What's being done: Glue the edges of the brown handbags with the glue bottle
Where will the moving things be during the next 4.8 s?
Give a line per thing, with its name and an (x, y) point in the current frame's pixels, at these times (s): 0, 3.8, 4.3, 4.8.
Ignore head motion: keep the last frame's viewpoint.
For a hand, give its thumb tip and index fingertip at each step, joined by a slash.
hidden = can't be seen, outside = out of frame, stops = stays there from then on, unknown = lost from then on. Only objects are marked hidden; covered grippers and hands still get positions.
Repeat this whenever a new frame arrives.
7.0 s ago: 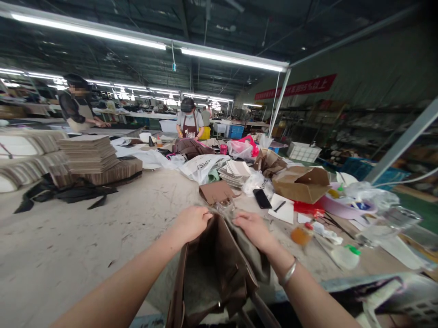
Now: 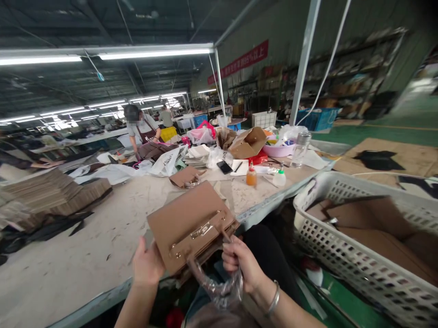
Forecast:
small brown handbag: (185, 177) (186, 176) (171, 190) (179, 218)
left hand: (149, 237)/(170, 233) (192, 176)/(191, 176) (120, 176)/(118, 188) (138, 221)/(134, 219)

